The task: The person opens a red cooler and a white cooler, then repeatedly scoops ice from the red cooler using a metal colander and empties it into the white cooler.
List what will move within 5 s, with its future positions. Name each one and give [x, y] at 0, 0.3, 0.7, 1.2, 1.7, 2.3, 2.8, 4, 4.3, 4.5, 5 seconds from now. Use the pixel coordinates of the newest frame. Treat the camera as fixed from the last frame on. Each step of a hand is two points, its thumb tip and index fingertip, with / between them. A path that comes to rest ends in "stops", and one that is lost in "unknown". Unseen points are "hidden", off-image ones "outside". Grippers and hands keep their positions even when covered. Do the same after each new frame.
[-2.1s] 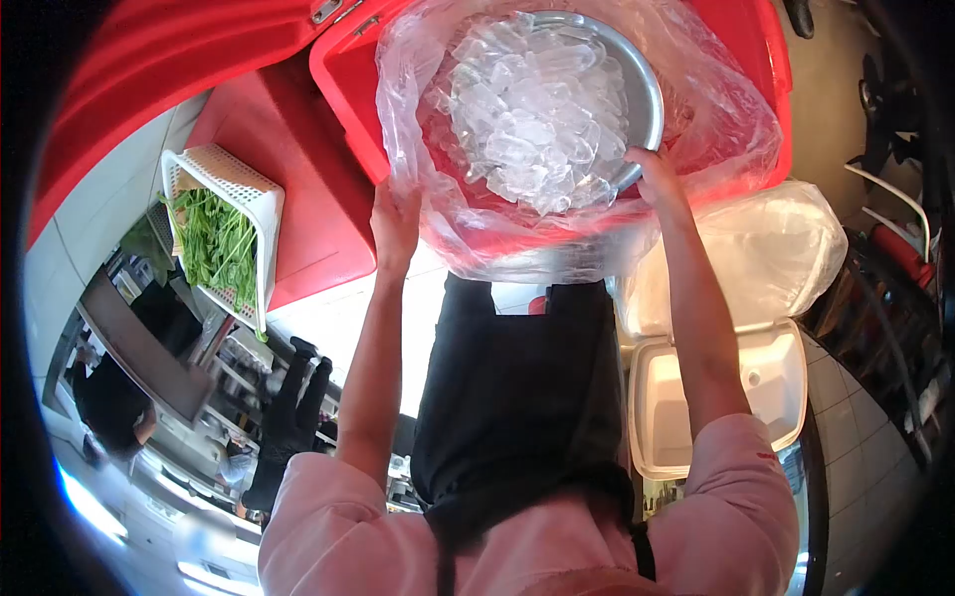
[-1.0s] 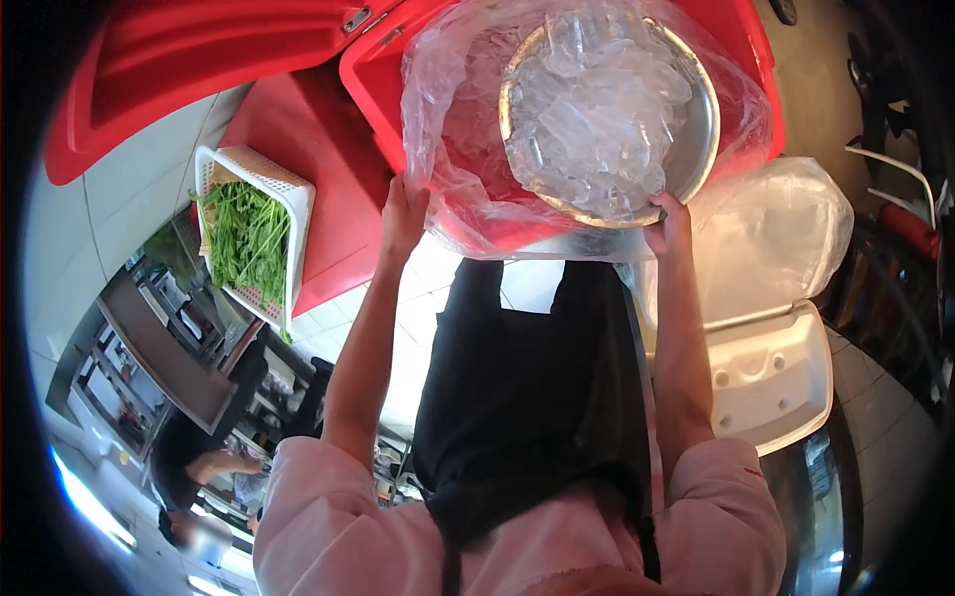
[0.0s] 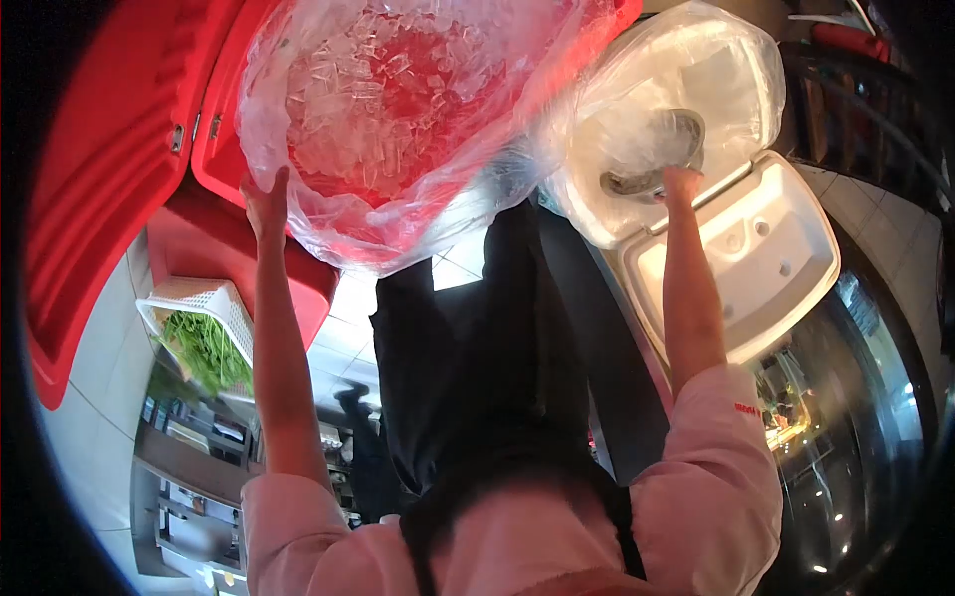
metal colander: [654, 153] [703, 172] [459, 55] [363, 63] [367, 89] [380, 109] [381, 103] [368, 89] [379, 92] [409, 100] [677, 188]
left hand: [284, 167]/[249, 171] [272, 178]/[250, 174] [261, 137]/[215, 132] [260, 131]/[239, 111] [362, 53]/[372, 37] [363, 62]/[367, 56] [287, 63]/[285, 38] [315, 247]/[281, 255] [319, 241]/[295, 245] [326, 239]/[301, 237] [285, 219]/[257, 217]
right hand: [670, 171]/[684, 175] [719, 208]/[746, 206] [542, 87]/[559, 31] [396, 79]/[387, 28] [397, 79]/[384, 43] [413, 73]/[410, 68] [434, 80]/[425, 70] [443, 109]/[436, 91] [462, 126]/[458, 101] [504, 155]/[496, 130] [703, 253]/[699, 241]

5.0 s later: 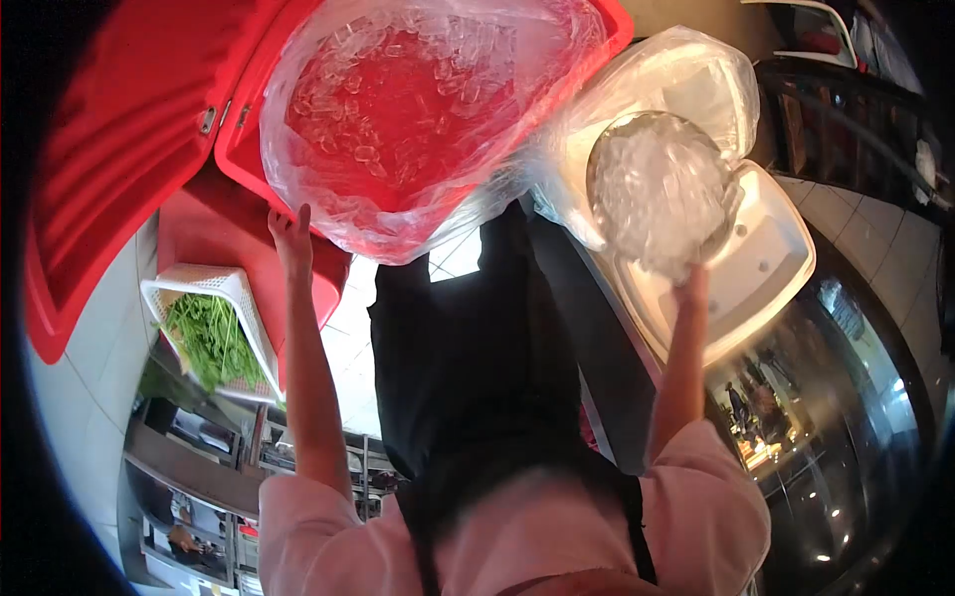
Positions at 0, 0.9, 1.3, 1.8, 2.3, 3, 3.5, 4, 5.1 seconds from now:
metal colander: [661, 189] [442, 62] [469, 20] [433, 55] [406, 110] [398, 109] [397, 105] [399, 101] [401, 130]
left hand: [308, 207]/[277, 205] [264, 100]/[251, 106] [398, 20]/outside [426, 26]/[438, 14] [395, 67]/[401, 60] [337, 58]/[327, 38] [252, 111]/[241, 107] [274, 161]/[250, 167] [294, 187]/[275, 172]
right hand: [686, 246]/[682, 236] [491, 60]/[507, 15] [495, 37]/outside [463, 49]/[461, 12] [439, 86]/[427, 73] [459, 100]/[447, 91] [465, 99]/[459, 92] [471, 120]/[467, 100] [478, 176]/[474, 144]

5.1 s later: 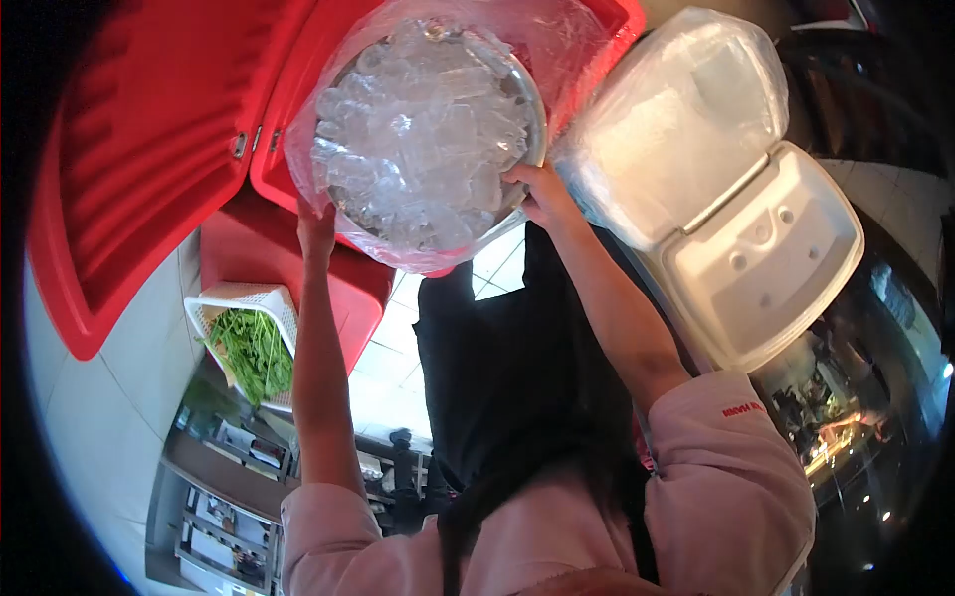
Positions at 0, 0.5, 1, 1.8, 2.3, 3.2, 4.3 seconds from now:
metal colander: [430, 137] [547, 159] [702, 153] [441, 123] [480, 76] [454, 55] [439, 58]
large clear plastic ice bag: [440, 119] [440, 119] [447, 120] [453, 125] [431, 116] [447, 87] [447, 87]
left hand: [331, 202]/[313, 190] [330, 188]/[284, 191] [376, 50]/[366, 25] [381, 40]/[377, 23] [392, 70]/[397, 62] [441, 93]/[447, 101] [417, 98]/[403, 92]
right hand: [511, 177]/[504, 146] [618, 238]/[607, 219] [733, 183]/[746, 177] [485, 134]/[483, 130] [490, 78]/[507, 81] [486, 29]/[495, 29] [485, 57]/[483, 46]

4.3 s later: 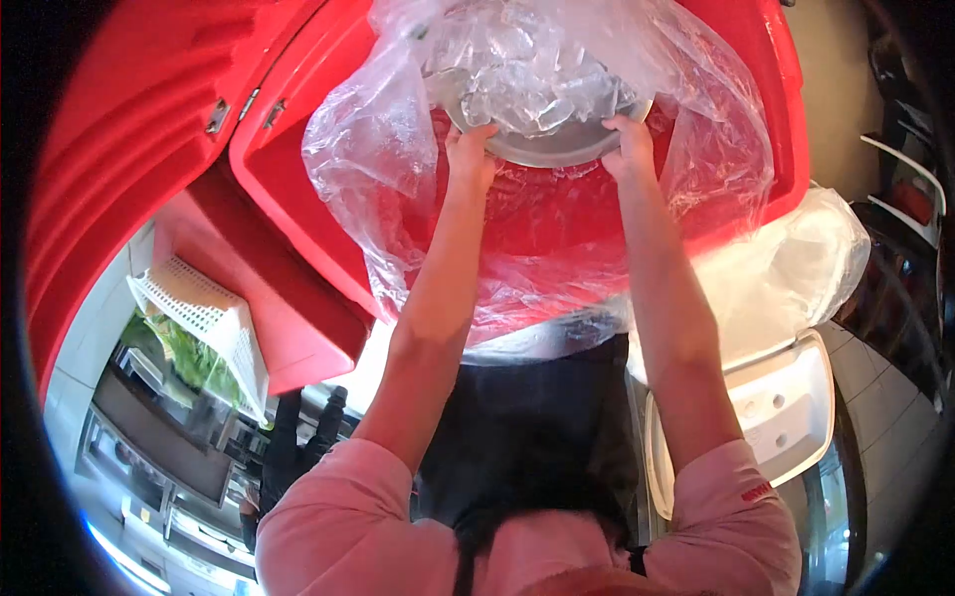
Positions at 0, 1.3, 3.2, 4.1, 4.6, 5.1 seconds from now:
metal colander: [548, 86] [528, 279] [745, 325] [625, 224] [524, 113] [534, 111]
large clear plastic ice bag: [537, 171] [537, 171] [537, 171] [466, 199] [495, 208] [472, 205]
left hand: [493, 127]/[477, 106] [381, 312]/[406, 280] [706, 354]/[705, 311] [429, 115]/[386, 86] [308, 169]/[331, 164] [277, 159]/[273, 148]
right hand: [606, 120]/[608, 99] [606, 342]/[618, 292] [762, 361]/[762, 362] [723, 288]/[721, 249] [558, 163]/[569, 100] [575, 74]/[570, 41]

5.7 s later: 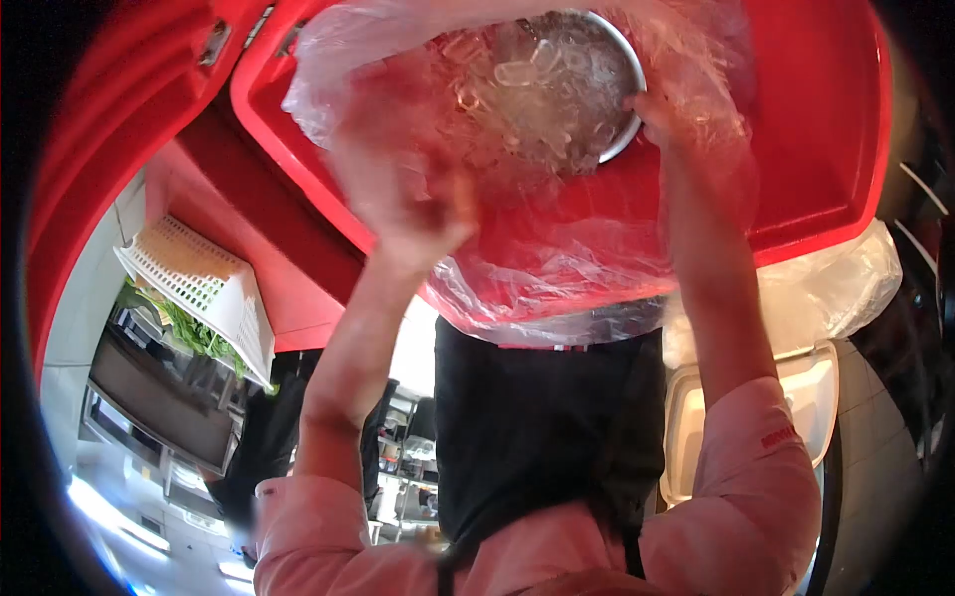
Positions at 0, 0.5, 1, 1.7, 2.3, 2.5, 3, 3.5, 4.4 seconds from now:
metal colander: [560, 89] [562, 108] [552, 129] [595, 147] [598, 171] [594, 173] [604, 204] [599, 208] [829, 398]
left hand: [451, 129]/[431, 77] [573, 28]/[590, 19] [581, 29]/[603, 15] [390, 189]/[403, 170] [396, 188]/[435, 171] [380, 177]/[417, 172] [349, 199]/[399, 188] [347, 159]/[400, 158] [876, 429]/[882, 395]
right hand: [623, 102]/[624, 85] [614, 97]/[609, 86] [618, 111]/[607, 101] [694, 180]/[687, 150] [697, 203]/[688, 172] [700, 208]/[688, 184] [713, 254]/[704, 215] [702, 268]/[697, 236] [776, 372]/[802, 357]

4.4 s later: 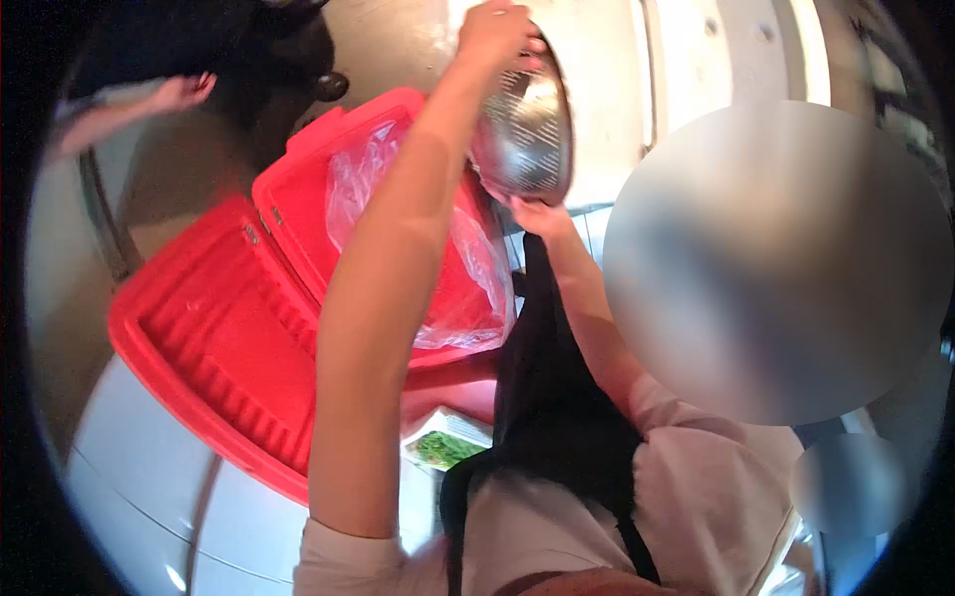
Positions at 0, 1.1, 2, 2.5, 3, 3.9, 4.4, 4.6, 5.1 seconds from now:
metal colander: [525, 119] [477, 219] [389, 396] [412, 400] [410, 439] hidden hidden hidden [446, 393]
left hand: [530, 18]/[513, 14] [247, 453]/[221, 454] [254, 449]/[216, 464] [252, 451]/[217, 468] [245, 438]/[208, 458] unknown
right hand: [535, 168]/[500, 162] [493, 264]/[486, 255] [441, 400]/[440, 394] [463, 412]/[462, 408] [453, 438]/[453, 427] unknown

